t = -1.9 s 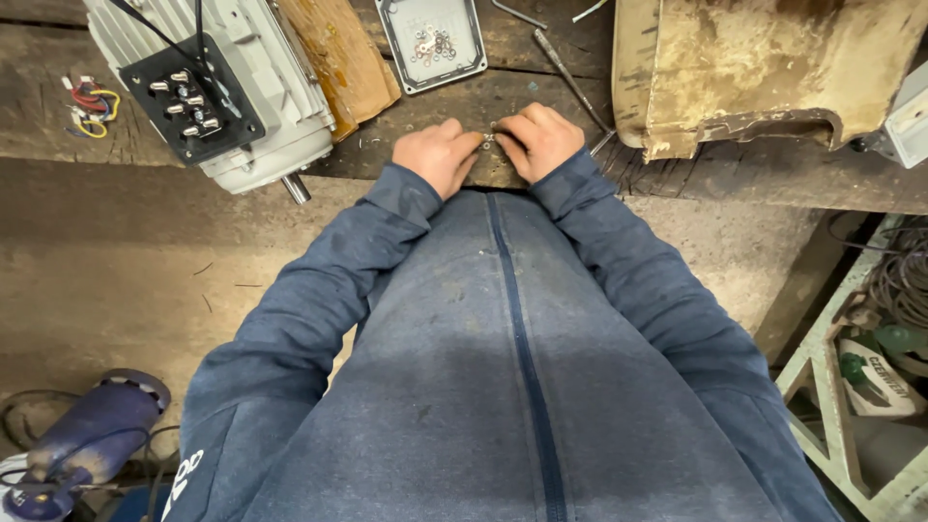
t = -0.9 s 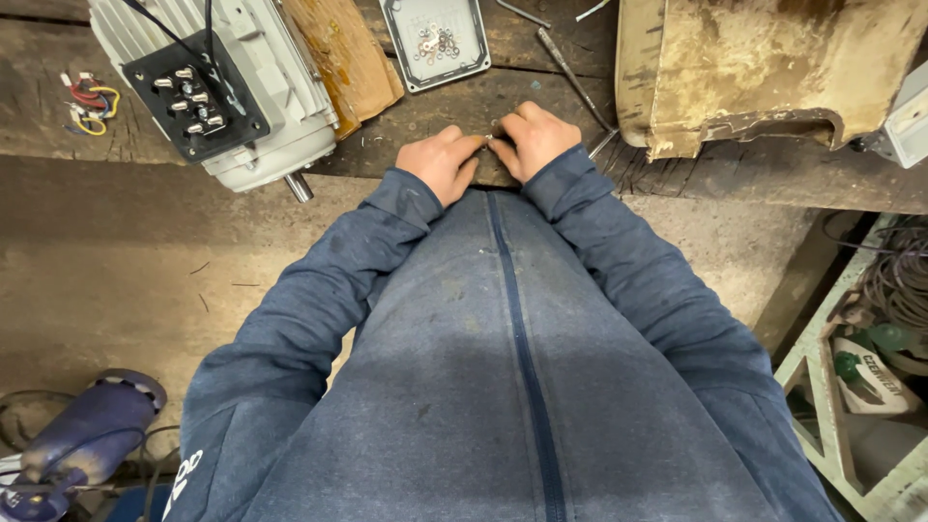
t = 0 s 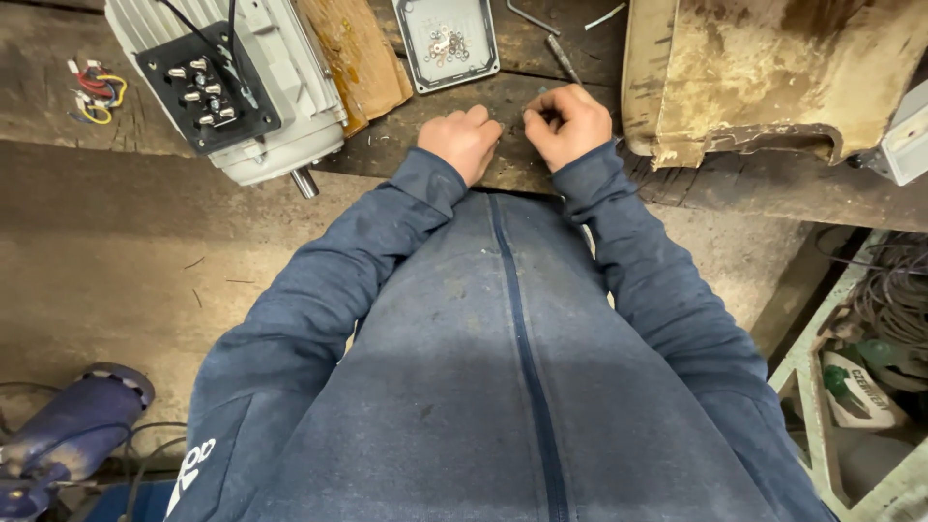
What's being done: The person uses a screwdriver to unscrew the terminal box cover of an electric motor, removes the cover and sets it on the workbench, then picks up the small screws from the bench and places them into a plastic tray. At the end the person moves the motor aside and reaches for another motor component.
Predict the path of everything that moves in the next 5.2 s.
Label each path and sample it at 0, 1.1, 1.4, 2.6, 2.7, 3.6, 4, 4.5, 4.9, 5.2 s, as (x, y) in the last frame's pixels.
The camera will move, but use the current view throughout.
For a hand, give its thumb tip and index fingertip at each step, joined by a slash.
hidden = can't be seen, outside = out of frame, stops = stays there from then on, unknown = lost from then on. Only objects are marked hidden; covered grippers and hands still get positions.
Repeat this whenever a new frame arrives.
left hand: (493, 142)/(489, 140) (442, 77)/(438, 72) (432, 77)/(437, 58) (417, 134)/(411, 127) (418, 134)/(410, 127) (425, 143)/(418, 139) (431, 147)/(425, 142) (432, 65)/(436, 58) (416, 73)/(392, 25) (414, 64)/(391, 22)
right hand: (530, 113)/(536, 110) (521, 109)/(519, 97) (528, 144)/(530, 130) (496, 135)/(512, 127) (496, 139)/(510, 133) (489, 164)/(484, 152) (484, 161)/(490, 147) (483, 54)/(476, 44) (486, 51)/(496, 35) (484, 61)/(495, 40)

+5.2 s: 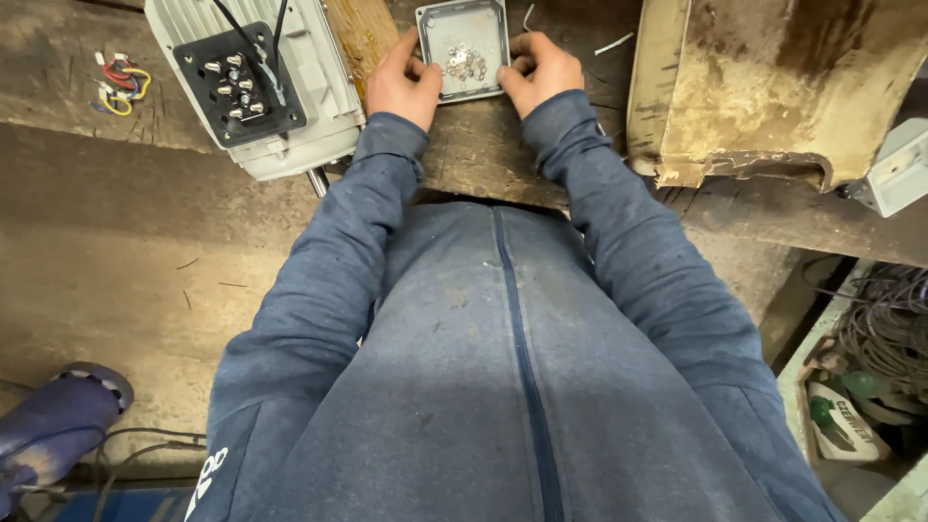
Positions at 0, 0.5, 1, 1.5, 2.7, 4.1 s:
light grey electric motor: (258, 73) (258, 73) (258, 73) (258, 73) (181, 73) (202, 61)
square grey terminal box cover (tray): (464, 51) (509, 33) (794, 39) (722, 76) (603, 110) (603, 110)
left hand: (432, 68)/(413, 26) (446, 81)/(439, 30) (484, 196)/(484, 195) (499, 202)/(500, 198) (335, 187)/(348, 185) (337, 179)/(368, 180)
right hand: (501, 69)/(513, 50) (558, 48)/(556, 45) (834, 41)/(830, 39) (759, 80)/(789, 73) (407, 210)/(408, 200) (383, 216)/(383, 201)

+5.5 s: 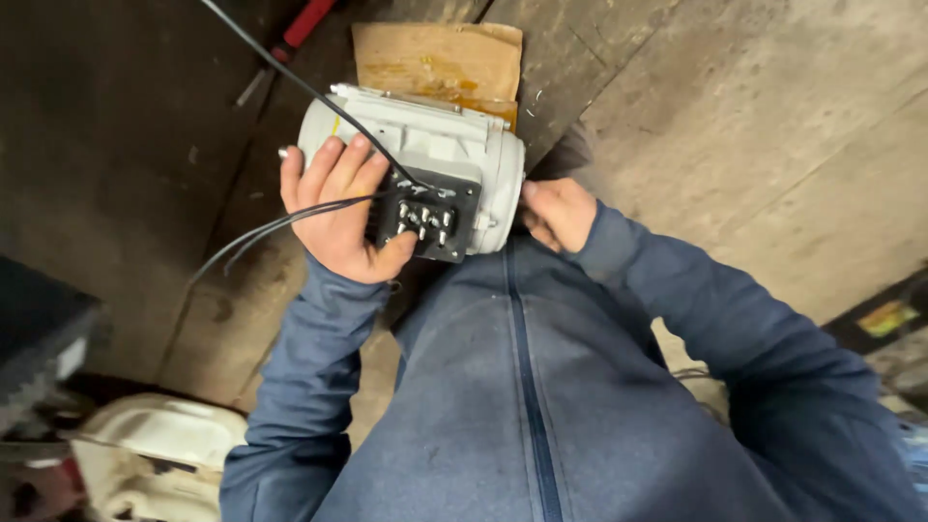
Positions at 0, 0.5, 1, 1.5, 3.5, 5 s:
light grey electric motor: (413, 177) (414, 174) (408, 176) (410, 181) (373, 359) (390, 165)
left hand: (418, 233)/(377, 160) (416, 225)/(378, 153) (410, 229)/(370, 154) (408, 230)/(372, 159) (394, 342)/(348, 307) (80, 211)/(50, 142)
right hand: (528, 198)/(537, 219) (519, 223)/(537, 203) (520, 225)/(533, 198) (523, 218)/(532, 219) outside (513, 198)/(503, 163)

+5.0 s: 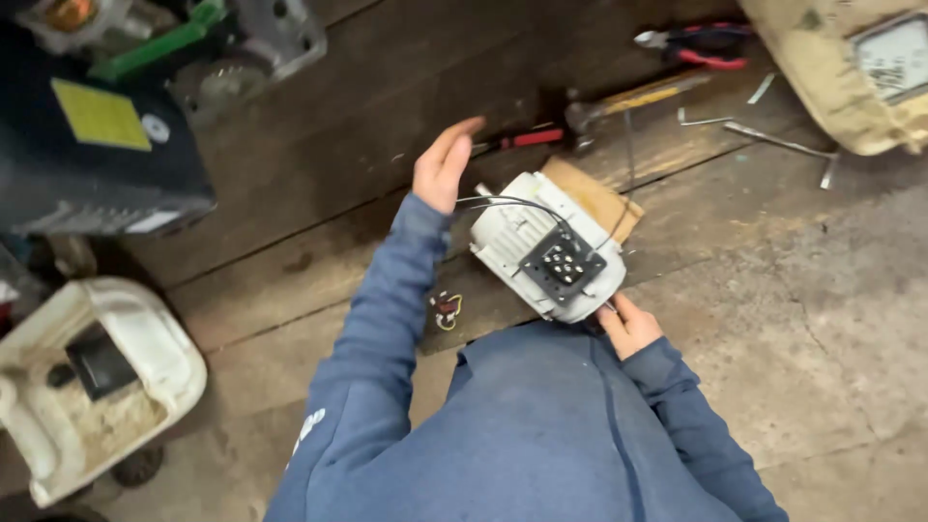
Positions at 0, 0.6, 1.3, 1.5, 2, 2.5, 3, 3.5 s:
light grey electric motor: (548, 246) (532, 269) (536, 316) (529, 313) (500, 289) (534, 298) (529, 283) (529, 283)
left hand: (467, 140)/(480, 122) (487, 208)/(470, 219) (466, 350)/(474, 352) (482, 374)/(489, 370) (516, 368)/(534, 374) (527, 391)/(534, 380) (460, 275)/(462, 263) (475, 255)/(473, 238)
right hand: (600, 311)/(599, 297) (602, 318)/(584, 327) (606, 259)/(613, 275) (568, 232)/(579, 241) (471, 214)/(488, 214) (497, 208)/(517, 191) (634, 314)/(643, 311) (781, 258)/(779, 258)

